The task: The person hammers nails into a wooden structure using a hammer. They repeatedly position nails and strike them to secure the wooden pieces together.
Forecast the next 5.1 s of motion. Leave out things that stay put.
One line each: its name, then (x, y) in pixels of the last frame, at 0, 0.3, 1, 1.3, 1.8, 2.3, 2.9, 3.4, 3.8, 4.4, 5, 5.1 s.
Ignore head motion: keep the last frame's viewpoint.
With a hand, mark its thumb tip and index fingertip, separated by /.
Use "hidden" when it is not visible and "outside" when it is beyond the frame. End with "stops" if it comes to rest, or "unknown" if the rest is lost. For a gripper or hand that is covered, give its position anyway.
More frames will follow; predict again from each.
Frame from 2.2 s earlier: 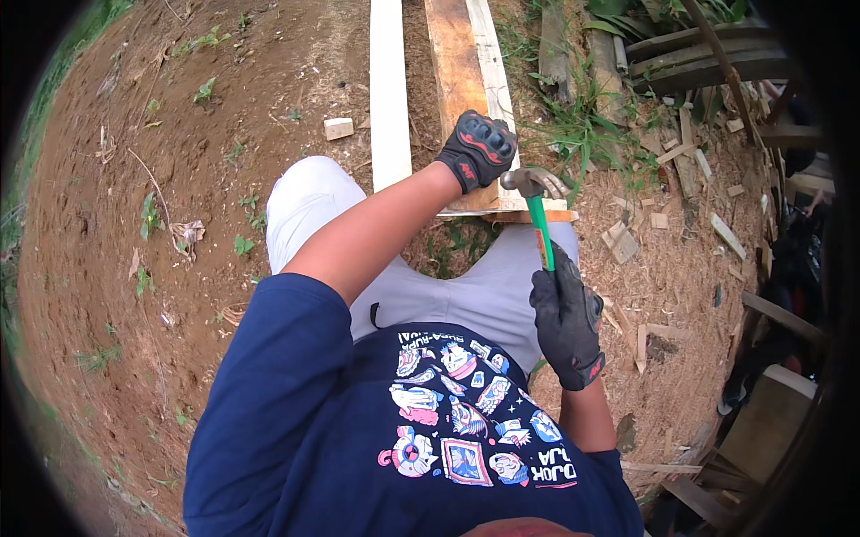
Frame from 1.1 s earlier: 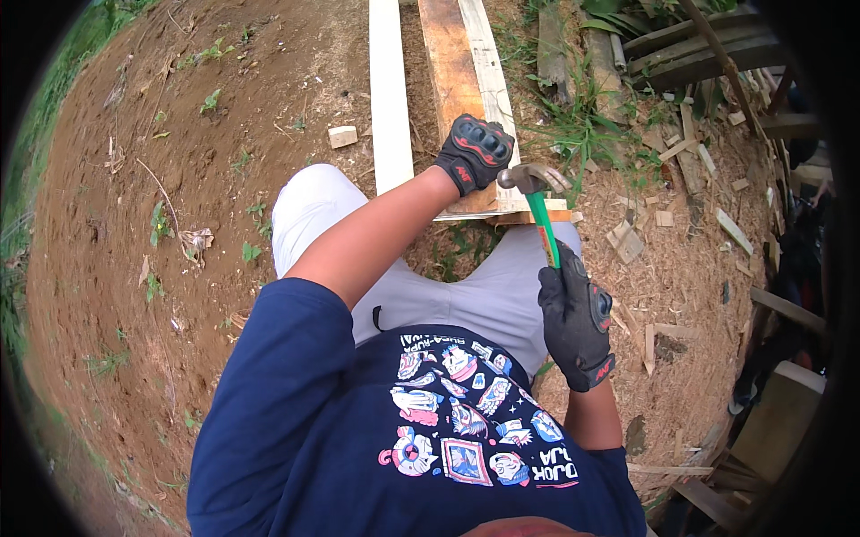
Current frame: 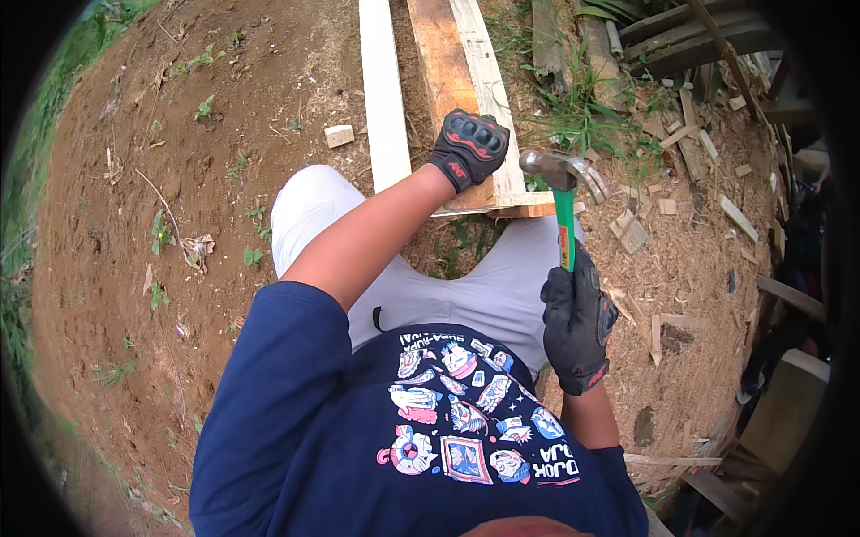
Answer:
claw hammer with green handle: (566, 228) (560, 231) (567, 237) (544, 235) (598, 263) (522, 242) (593, 276) (522, 239) (519, 238) (582, 245) (513, 216) (515, 216)
left hand: (502, 141)/(492, 147) (505, 142)/(494, 147) (504, 141)/(492, 148) (507, 137)/(491, 146) (508, 134)/(488, 145) (511, 136)/(489, 145) (509, 134)/(486, 143) (509, 133)/(486, 142) (510, 133)/(488, 141) (456, 162)/(515, 211) (479, 217)/(515, 231) (474, 213)/(509, 229)
right hand: (552, 279)/(564, 244) (553, 276)/(563, 246) (552, 282)/(569, 252) (547, 277)/(554, 250) (553, 285)/(563, 265) (535, 279)/(544, 259) (554, 285)/(565, 261) (535, 277)/(543, 267) (525, 276)/(532, 270) (534, 273)/(546, 272) (493, 262)/(503, 242) (492, 263)/(502, 246)

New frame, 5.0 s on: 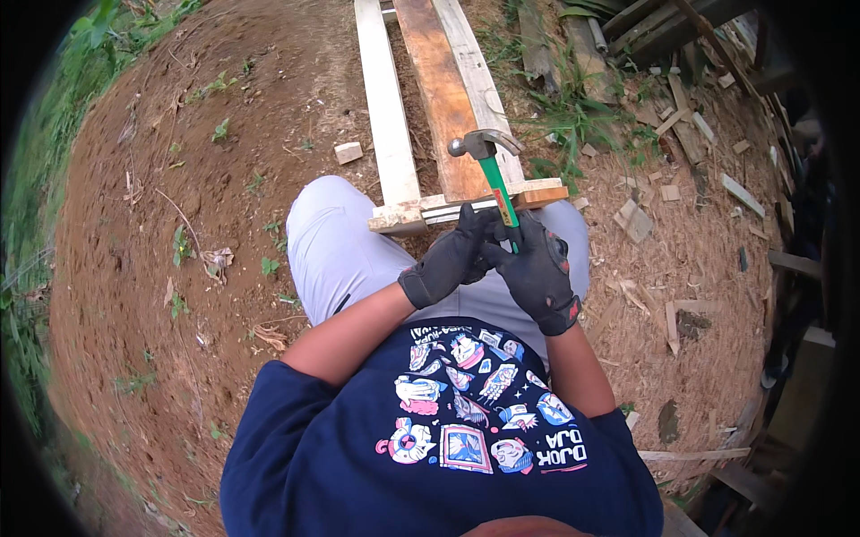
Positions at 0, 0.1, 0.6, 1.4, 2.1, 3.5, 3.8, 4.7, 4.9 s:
claw hammer with green handle: (503, 201) (505, 202) (537, 175) (459, 152) (458, 158) (500, 226) (496, 227) (526, 220) (527, 233)
left hand: (469, 204)/(510, 219) (466, 201)/(505, 219) (452, 218)/(454, 209) (440, 186)/(444, 178) (459, 197)/(455, 190) (456, 197)/(453, 192) (457, 197)/(454, 193) (455, 198)/(454, 190) (434, 146)/(430, 155)
right hand: (489, 246)/(496, 228) (488, 248)/(496, 231) (493, 223)/(511, 212) (465, 183)/(471, 174) (465, 187)/(471, 178) (511, 261)/(518, 234) (508, 261)/(514, 237) (521, 265)/(525, 242) (524, 284)/(523, 257)

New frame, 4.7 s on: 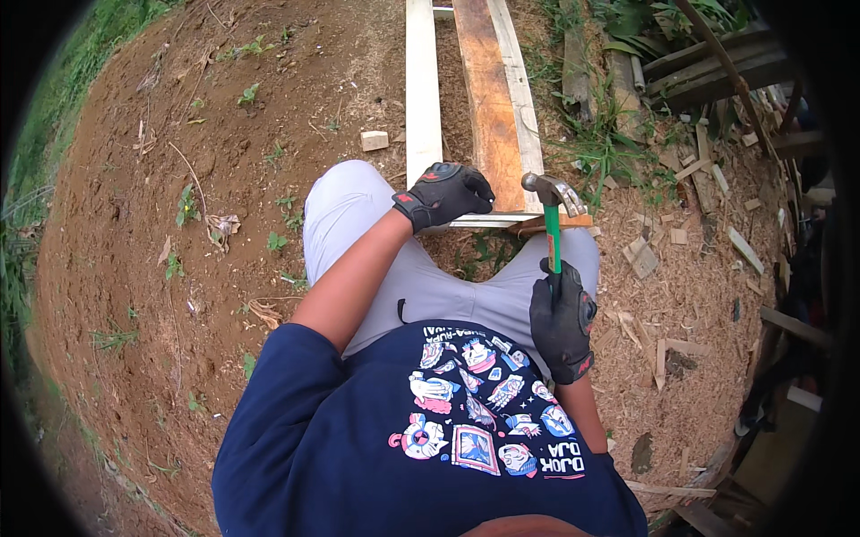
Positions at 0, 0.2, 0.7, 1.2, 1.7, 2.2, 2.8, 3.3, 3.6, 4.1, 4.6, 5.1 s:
claw hammer with green handle: (554, 242) (551, 253) (541, 250) (527, 241) (574, 242) (586, 274) (553, 229) (585, 237) (525, 233) (557, 229) (521, 229) (583, 197)
left hand: (486, 207)/(485, 199) (475, 152)/(467, 159) (501, 159)/(477, 166) (500, 158)/(478, 163) (497, 158)/(476, 165) (500, 159)/(478, 164) (499, 156)/(476, 163) (499, 157)/(475, 165) (500, 158)/(476, 165) (498, 158)/(474, 165) (498, 165)/(471, 174) (476, 181)/(518, 261)
right hand: (542, 284)/(549, 262) (540, 302)/(543, 276) (535, 291)/(547, 253) (539, 291)/(549, 253) (553, 289)/(570, 254) (554, 288)/(570, 256) (555, 282)/(566, 247) (562, 286)/(579, 250) (539, 284)/(547, 256) (551, 277)/(564, 240) (524, 275)/(529, 264) (569, 314)/(564, 326)

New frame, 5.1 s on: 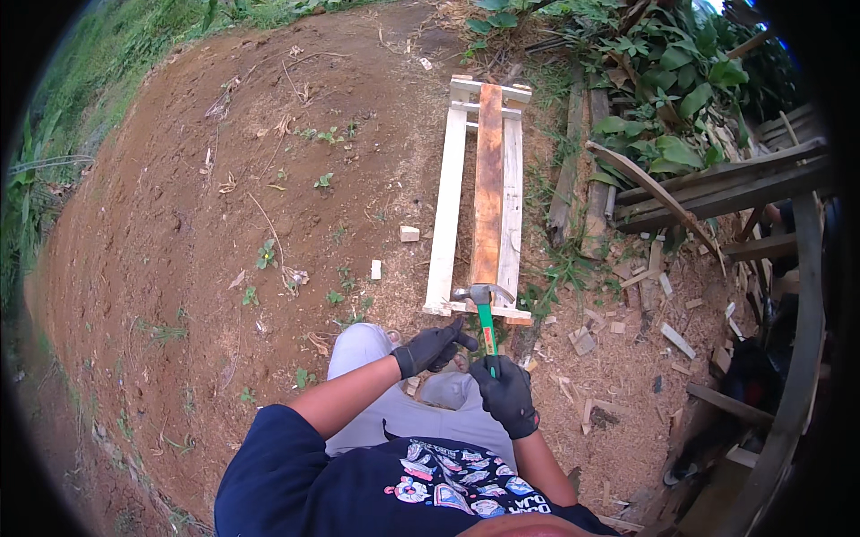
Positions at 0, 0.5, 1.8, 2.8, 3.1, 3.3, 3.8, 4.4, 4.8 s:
claw hammer with green handle: (489, 336) (408, 322) outside outside outside outside outside outside (443, 58)
left hand: (460, 318)/(472, 347) (360, 327)/(447, 368) outside outside outside/(541, 3) outside outside outside (465, 32)/(465, 37)
right hand: (475, 369)/(476, 372) (392, 407)/(401, 377) outside outside outside outside outside outside (442, 46)/(437, 48)

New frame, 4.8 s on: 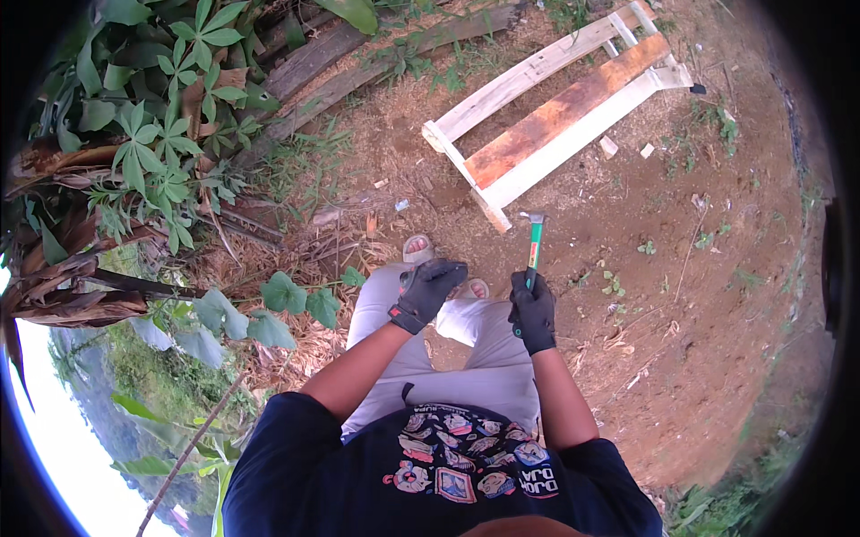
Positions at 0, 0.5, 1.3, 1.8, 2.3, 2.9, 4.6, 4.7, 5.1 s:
claw hammer with green handle: (533, 254) (550, 158) (542, 147) (547, 146) (543, 147) (569, 171) (534, 159) stops
orange-brown wooden plank: (578, 103) (578, 103) (578, 103) (578, 103) (578, 103) (578, 103) (562, 114) (558, 115) (549, 118)
left hand: (456, 281)/(465, 272) (440, 180)/(439, 173) (417, 195)/(416, 189) (453, 159)/(452, 153) (474, 173)/(480, 165) (459, 161)/(459, 154) (452, 146)/(453, 142) (450, 145)/(452, 141) (446, 142)/(448, 138)
right hand: (515, 277)/(517, 280) (516, 161)/(522, 167) (507, 157)/(520, 158) (510, 158)/(523, 160) (513, 161)/(523, 165) (554, 180)/(549, 184) (548, 136)/(546, 100) stops

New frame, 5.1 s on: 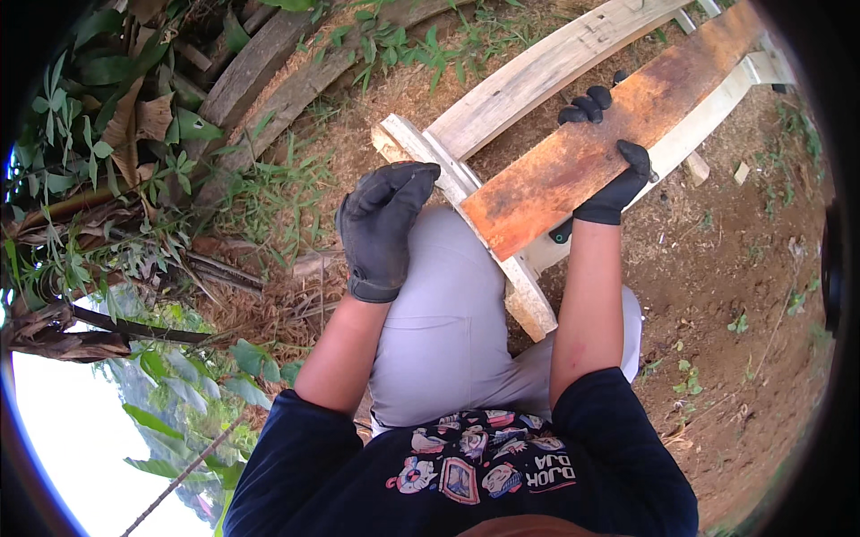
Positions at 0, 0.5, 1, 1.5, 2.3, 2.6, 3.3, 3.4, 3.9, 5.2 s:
claw hammer with green handle: (594, 201) (594, 201) (594, 201) (621, 221) (609, 370) (594, 374) (625, 419) (624, 421) (627, 422) (594, 457)
orange-brown wooden plank: (638, 117) (658, 110) (680, 159) stops
left hand: (420, 176)/(426, 168) (457, 209)/(464, 195) (487, 230)/(497, 213) (504, 223)/(501, 204) (507, 222)/(508, 207) (505, 224)/(507, 206) (500, 223)/(500, 206) stops
right hand: (632, 153)/(618, 85) (620, 139)/(605, 86) (587, 198)/(616, 209) (600, 205)/(605, 203) (588, 332)/(595, 317) (572, 332)/(580, 314) (601, 343)/(605, 308) (603, 342)/(606, 305) (594, 341)/(587, 310) (575, 354)/(593, 313)

